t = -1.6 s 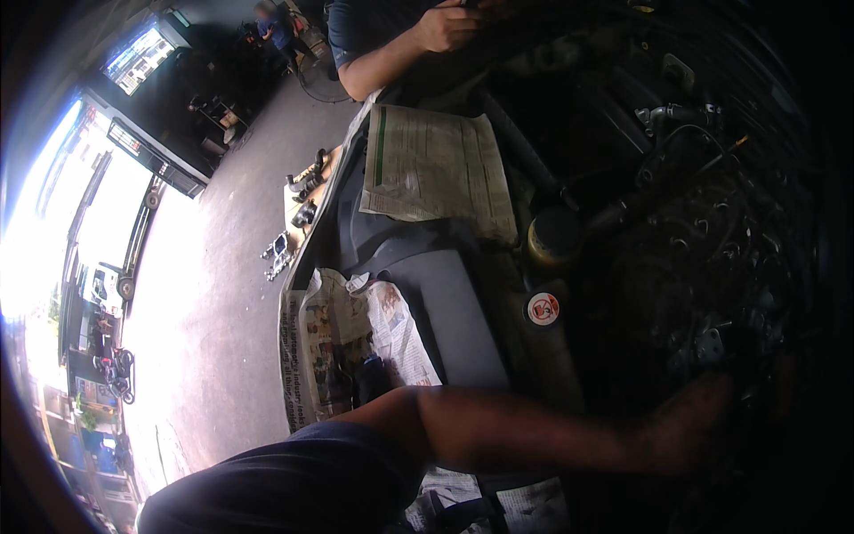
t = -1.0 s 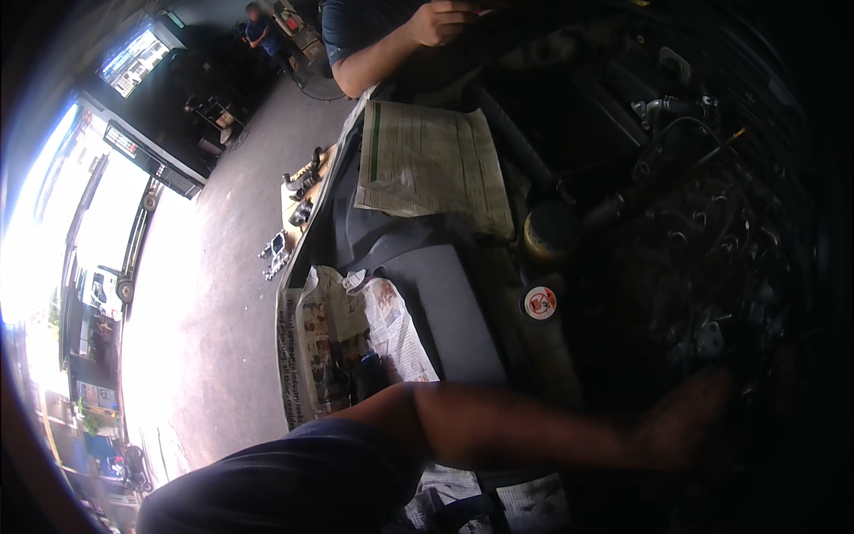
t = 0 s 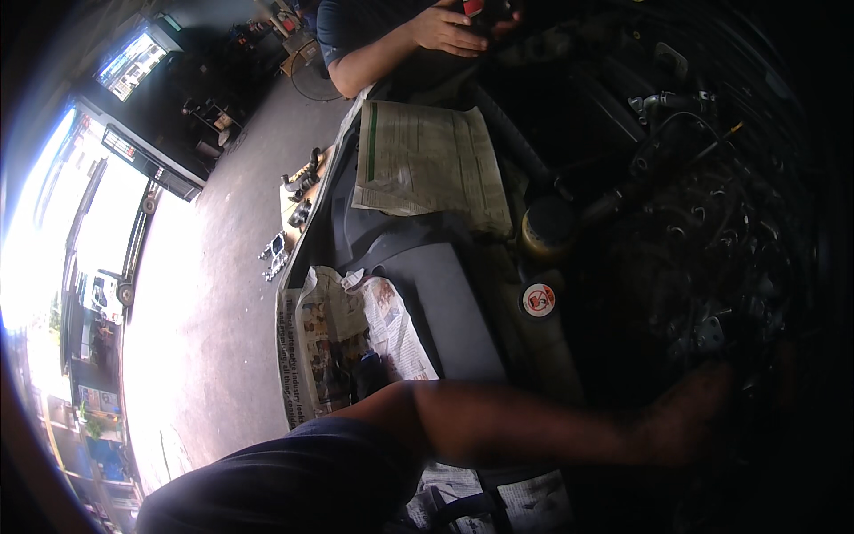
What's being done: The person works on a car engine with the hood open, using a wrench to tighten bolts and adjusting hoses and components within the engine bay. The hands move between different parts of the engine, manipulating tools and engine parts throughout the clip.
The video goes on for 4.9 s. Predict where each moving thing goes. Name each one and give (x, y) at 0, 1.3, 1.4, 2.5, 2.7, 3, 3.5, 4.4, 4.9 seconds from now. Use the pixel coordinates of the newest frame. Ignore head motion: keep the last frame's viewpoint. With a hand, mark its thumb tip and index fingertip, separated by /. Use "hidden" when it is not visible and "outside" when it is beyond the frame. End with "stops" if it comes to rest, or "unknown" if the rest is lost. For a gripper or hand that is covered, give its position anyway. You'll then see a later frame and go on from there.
ratchet wrench with black handle: hidden (731, 395) (729, 397) (735, 401) (735, 405) (635, 428) (631, 418) (623, 416) (617, 415)
left hand: (726, 433)/(734, 399) (736, 428)/(741, 397) (731, 430)/(734, 405) (726, 434)/(724, 401) (717, 444)/(723, 405) (665, 475)/(680, 463) (653, 477)/(670, 468) (628, 482)/(659, 474) (630, 473)/(646, 465)
right hand: (755, 314)/(759, 310) (772, 327)/(773, 330) (771, 328)/(773, 328) (776, 336)/(787, 330) (775, 338)/(783, 334) (778, 333)/(786, 332) (778, 335)/(783, 337) (775, 337)/(786, 327) (773, 331)/(784, 321)

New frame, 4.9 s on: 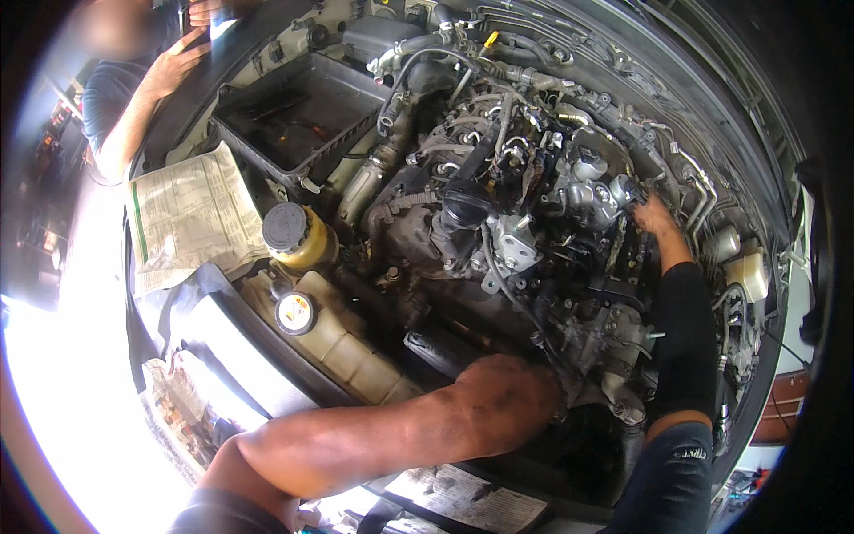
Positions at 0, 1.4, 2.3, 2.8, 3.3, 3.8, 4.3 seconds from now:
ratchet wrench with black handle: (470, 368) (470, 374) hidden hidden (618, 384) (568, 385) (510, 402)
chrome socket extension: hidden hidden hidden hidden (653, 368) (618, 131) (599, 135)
left hand: (524, 413)/(537, 397) (546, 421)/(548, 414) (577, 384)/(569, 360) (599, 385)/(594, 336) (637, 413)/(636, 366) (613, 379)/(600, 347) (566, 421)/(571, 410)
right hand: (628, 202)/(636, 188) (640, 214)/(642, 207) (699, 453)/(701, 436) outside (654, 396)/(642, 367) (628, 111)/(650, 124) (590, 129)/(613, 127)

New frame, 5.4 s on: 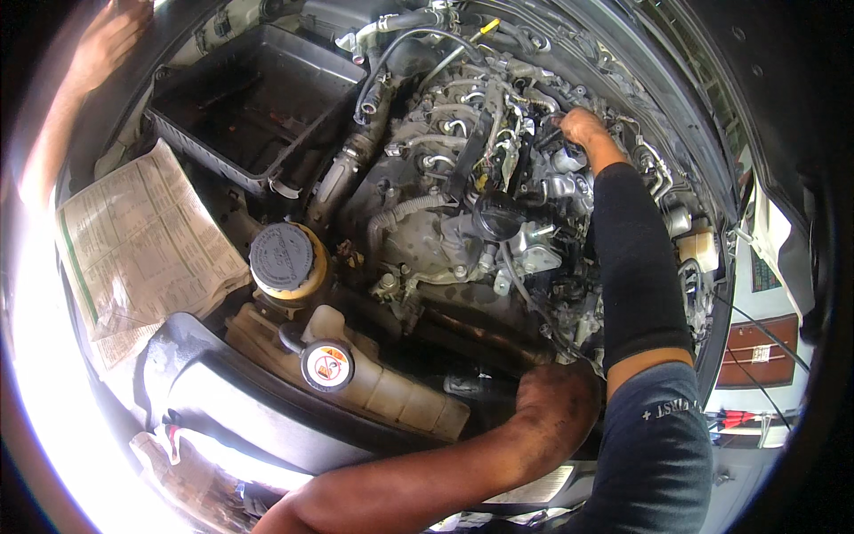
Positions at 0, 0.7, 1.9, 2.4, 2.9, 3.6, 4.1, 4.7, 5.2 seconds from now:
ratchet wrench with black handle: (512, 391) (510, 391) (500, 394) (495, 391) (495, 394) (486, 394) stops
left hand: (577, 402)/(572, 397) (575, 403)/(568, 394) (571, 403)/(562, 395) (570, 405)/(563, 398) (567, 406)/(561, 399) (555, 413)/(546, 394) (561, 416)/(542, 393) (572, 415)/(556, 395) (568, 411)/(558, 392)
right hand: (547, 119)/(569, 123) (545, 125)/(565, 129) (552, 130)/(552, 131) (561, 127)/(563, 126) (542, 121)/(561, 127) (537, 125)/(549, 121) stops

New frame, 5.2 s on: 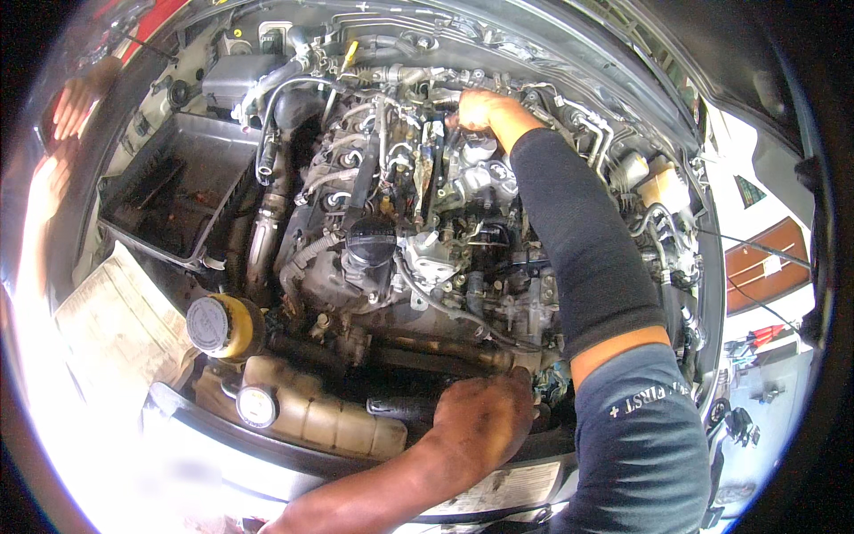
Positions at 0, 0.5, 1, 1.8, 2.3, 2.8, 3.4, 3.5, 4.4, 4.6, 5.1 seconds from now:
ratchet wrench with black handle: (438, 407) (438, 408) (436, 409) (439, 408) (446, 406) (451, 403) stops
right hand: (452, 119)/(466, 115) (455, 121)/(467, 116) (457, 118)/(462, 113) (466, 122)/(467, 120) (468, 119)/(471, 117) (467, 115)/(469, 112) (469, 116)/(474, 109) (468, 118)/(473, 108) (456, 115)/(476, 108) stops

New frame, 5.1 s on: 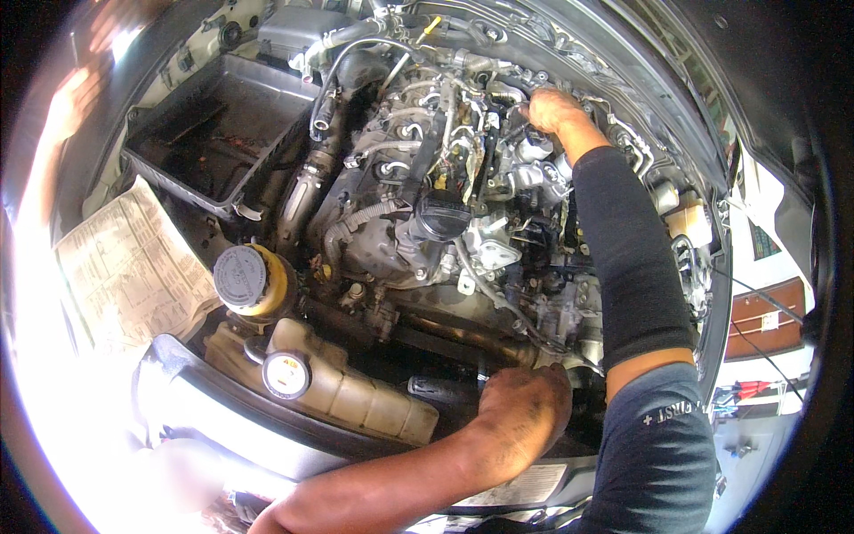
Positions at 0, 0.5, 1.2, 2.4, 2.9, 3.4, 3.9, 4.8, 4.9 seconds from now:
ratchet wrench with black handle: (478, 392) (479, 391) (482, 394) (504, 394) (497, 396) (492, 397) (480, 387) (467, 380) (465, 381)
dark metal pliers: hidden hidden hidden hidden hidden hidden hidden (610, 512) (631, 489)
left hand: (554, 405)/(549, 396) (552, 404)/(548, 396) (556, 407)/(551, 395) (563, 408)/(564, 403) (565, 406)/(558, 405) (561, 402)/(554, 401) (556, 407)/(542, 401) (551, 406)/(524, 382) (555, 405)/(528, 381)
right hand: (519, 110)/(538, 107) (511, 108)/(537, 110) (508, 105)/(531, 108) (523, 114)/(552, 112) (522, 127)/(526, 118) (517, 125)/(515, 119) (636, 271)/(630, 247) (606, 513)/(609, 503) (621, 486)/(623, 478)

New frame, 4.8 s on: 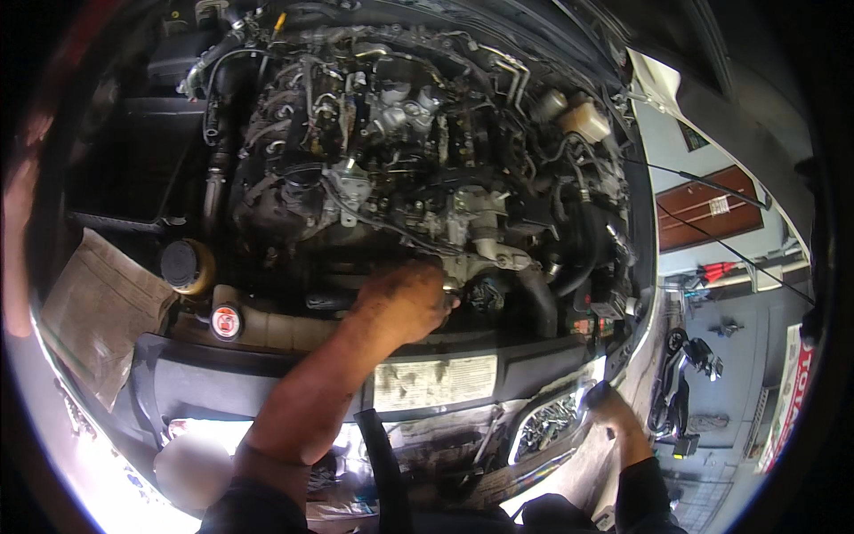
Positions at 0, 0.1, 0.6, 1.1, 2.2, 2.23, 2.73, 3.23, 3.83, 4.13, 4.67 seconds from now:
ratchet wrench with black handle: (374, 298) (372, 299) (422, 271) (413, 287) (373, 277) (374, 277) (371, 284) (357, 289) (339, 287) (334, 284) (331, 289)
dark metal pliers: (588, 405) (595, 376) (474, 211) hidden hidden hidden hidden hidden hidden hidden hidden
left hand: (454, 303)/(427, 289) (457, 301)/(429, 287) (466, 256)/(437, 239) (462, 271)/(446, 255) (423, 279)/(412, 258) (424, 280)/(413, 258) (419, 293)/(416, 262) (401, 298)/(395, 266) (381, 292)/(372, 270) (370, 294)/(360, 273) (369, 298)/(356, 286)
right hand: (584, 406)/(584, 395) (584, 376)/(584, 368) (483, 193)/(459, 189) (486, 160)/(508, 159) (481, 167)/(489, 168) (481, 167)/(489, 167) (475, 166)/(485, 169) (476, 168)/(478, 173) (473, 170)/(473, 177) (473, 175)/(470, 179) (466, 171)/(468, 183)

